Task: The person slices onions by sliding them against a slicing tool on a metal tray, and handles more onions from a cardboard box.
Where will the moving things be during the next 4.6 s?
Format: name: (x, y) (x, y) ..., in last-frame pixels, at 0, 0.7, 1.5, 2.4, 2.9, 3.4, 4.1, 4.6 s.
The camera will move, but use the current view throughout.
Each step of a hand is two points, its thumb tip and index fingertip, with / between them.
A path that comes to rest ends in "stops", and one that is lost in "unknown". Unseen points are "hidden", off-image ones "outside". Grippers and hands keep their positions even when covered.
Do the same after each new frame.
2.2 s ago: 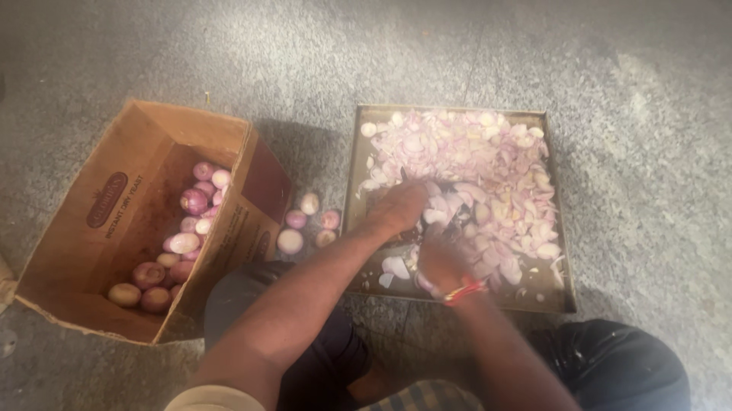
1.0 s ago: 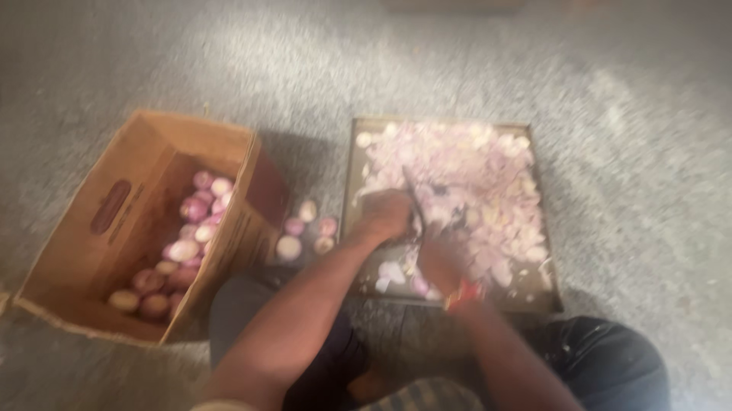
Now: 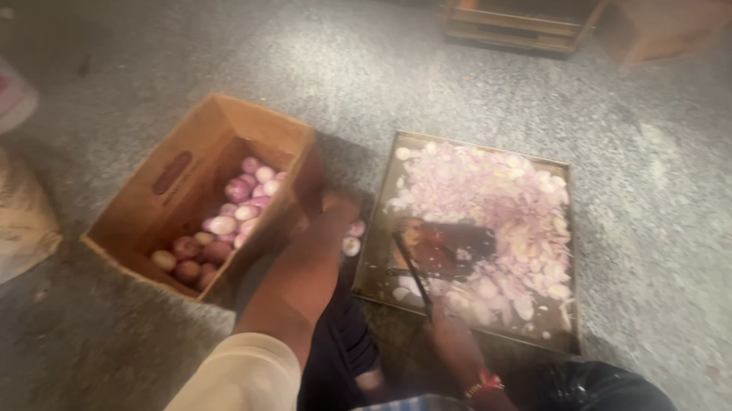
dark-bladed knife: (413, 272) (441, 257) (443, 264) (435, 251) (437, 246) (433, 246) (443, 242) (442, 241)
pale peeled onion: (378, 224) (434, 250) (429, 247) (436, 239) (437, 235) (435, 238) (439, 237) (446, 237)
left hand: (365, 207)/(358, 202) (429, 254)/(428, 243) (431, 242)/(421, 238) (432, 242)/(432, 245) (429, 239)/(430, 241) (430, 242)/(433, 241) (437, 238)/(433, 235) (438, 233)/(443, 234)
right hand: (433, 322)/(443, 300) (439, 303)/(451, 286) (438, 309)/(463, 281) (440, 284)/(449, 271) (439, 281)/(449, 266) (434, 279)/(448, 262) (445, 291)/(460, 269) (452, 284)/(463, 260)

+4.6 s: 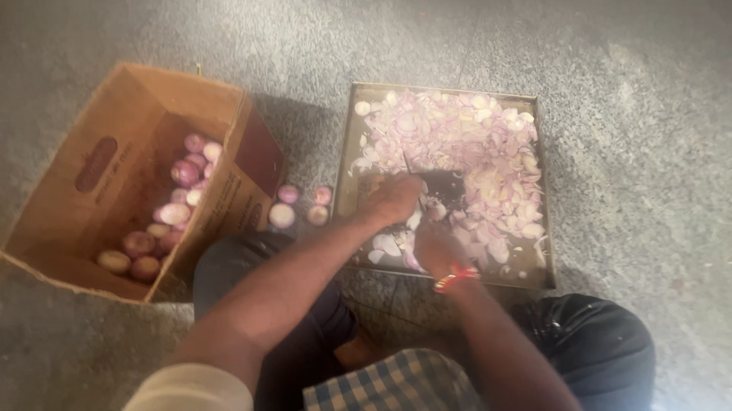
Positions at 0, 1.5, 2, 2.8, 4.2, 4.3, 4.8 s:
dark-bladed knife: (417, 196) (415, 206) (413, 202) (413, 199) (479, 175) (471, 190) (429, 201)
purple peeled onion: (288, 194) (288, 194) (288, 194) (288, 194) hidden hidden (408, 196)
left hand: (410, 190)/(416, 191) (418, 188)/(417, 190) (413, 186)/(414, 192) (413, 183)/(416, 186) (319, 202)/(315, 196) (320, 200)/(312, 194) (406, 199)/(407, 184)
right hand: (432, 240)/(441, 214) (418, 239)/(432, 217) (423, 240)/(433, 221) (414, 226)/(427, 204) (474, 222)/(488, 206) (469, 233)/(482, 214) (425, 255)/(446, 227)

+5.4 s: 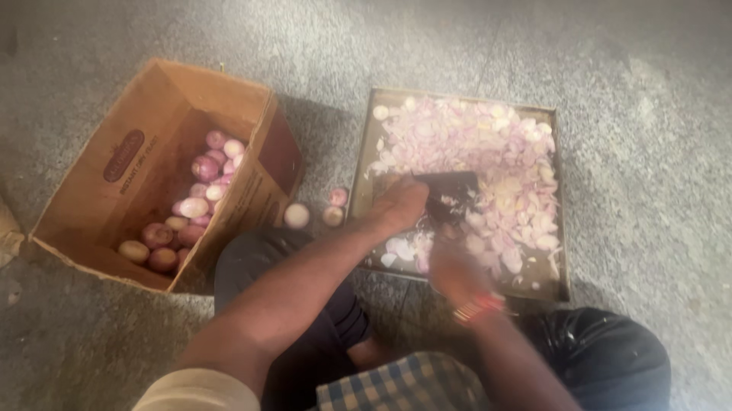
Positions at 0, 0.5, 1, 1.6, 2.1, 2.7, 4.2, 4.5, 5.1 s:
dark-bladed knife: (432, 212) (424, 202) (420, 201) (433, 196) (427, 186) (426, 189) (426, 186) (424, 179) (460, 219)
purple peeled onion: (421, 202) (420, 195) (420, 194) (424, 186) (431, 187) (432, 189) (423, 181) (417, 183) hidden
left hand: (420, 199)/(421, 199) (420, 201)/(421, 197) (424, 203)/(421, 197) (425, 190)/(423, 187) (430, 193)/(428, 195) (426, 193)/(429, 192) (421, 188)/(426, 184) (417, 188)/(418, 183) (397, 229)/(419, 177)
right hand: (434, 243)/(438, 223) (431, 236)/(438, 218) (425, 230)/(437, 208) (443, 236)/(445, 224) (438, 228)/(451, 205) (431, 232)/(440, 213) (431, 227)/(446, 205) (427, 234)/(447, 207) (470, 254)/(479, 237)

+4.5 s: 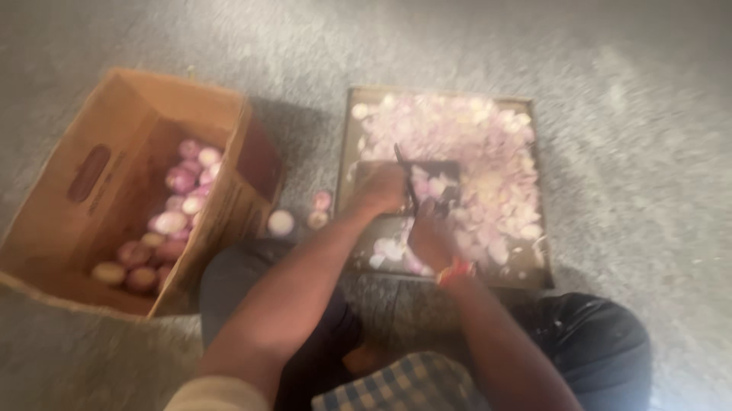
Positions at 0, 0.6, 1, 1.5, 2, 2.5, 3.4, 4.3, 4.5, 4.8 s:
dark-bladed knife: (407, 180) (444, 220) (433, 236) (418, 228) (412, 225) (402, 201) (398, 207) (403, 198) stops
pink peeled onion: (321, 200) (321, 200) (354, 204) (399, 209) (401, 209) (404, 204) (400, 206) (402, 199) (405, 198) (407, 197)
left hand: (400, 191)/(401, 185) (381, 234)/(402, 180) (330, 201)/(326, 179) (404, 221)/(394, 204) (399, 205)/(401, 208) (399, 205)/(403, 207) (401, 205)/(403, 206) (402, 200)/(407, 200) stops
right hand: (413, 236)/(431, 208) (456, 255)/(464, 237) (435, 281)/(451, 251) (417, 271)/(433, 247) (423, 264)/(427, 242) (412, 242)/(419, 221) (408, 237)/(416, 227) (418, 233)/(424, 218) (413, 229)/(421, 209) (410, 228)/(417, 212)

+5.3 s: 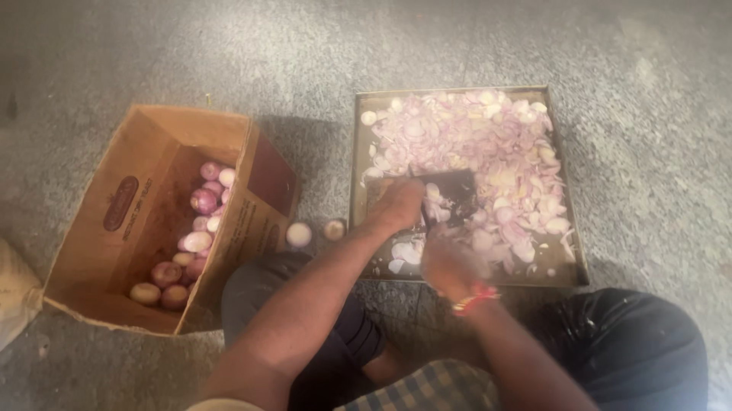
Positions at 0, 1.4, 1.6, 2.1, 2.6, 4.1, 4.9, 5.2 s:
dark-bladed knife: (423, 205) (418, 196) (433, 211) (454, 228) (447, 244) (426, 221) (419, 211) (422, 213)
small whitish peeled onion: (334, 229) (334, 229) (334, 229) (334, 229) hidden (417, 216) (414, 210) (415, 210)
left hand: (416, 198)/(419, 198) (416, 213)/(413, 205) (400, 198)/(399, 172) (386, 242)/(397, 181) (342, 221)/(339, 206) (413, 217)/(417, 215) (409, 213)/(416, 211) (410, 211)/(416, 210)
right hand: (429, 228)/(437, 212) (430, 245)/(441, 222) (453, 257)/(463, 237) (465, 279)/(472, 266) (455, 284)/(466, 254) (431, 247)/(435, 237) (432, 245)/(439, 226) (426, 248)/(434, 229)

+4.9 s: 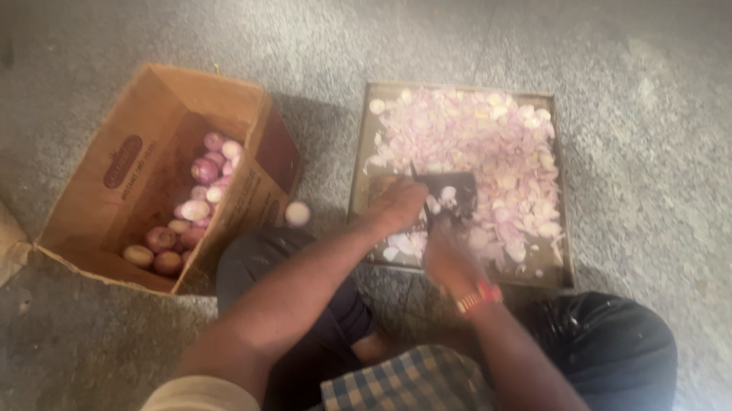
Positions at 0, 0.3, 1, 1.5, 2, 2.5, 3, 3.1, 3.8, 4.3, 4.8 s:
dark-bladed knife: (424, 202) (425, 206) (432, 210) (425, 206) (422, 203) (421, 197) (423, 197) (421, 196) (429, 208) (423, 191) (424, 221)
left hand: (415, 203)/(421, 202) (416, 201)/(421, 201) (417, 195)/(420, 196) (415, 200)/(419, 200) (420, 202)/(423, 203) (421, 198)/(423, 200) (423, 197)/(426, 196) (423, 198)/(427, 195) (421, 194)/(425, 191) (420, 197)/(425, 193) (403, 185)/(406, 169)
right hand: (434, 236)/(442, 219) (426, 240)/(434, 223) (440, 242)/(444, 234) (433, 239)/(438, 226) (431, 239)/(438, 228) (427, 239)/(438, 222) (431, 240)/(442, 222) (429, 237)/(440, 219) (437, 236)/(445, 216) (432, 229)/(438, 211) (451, 252)/(454, 230)

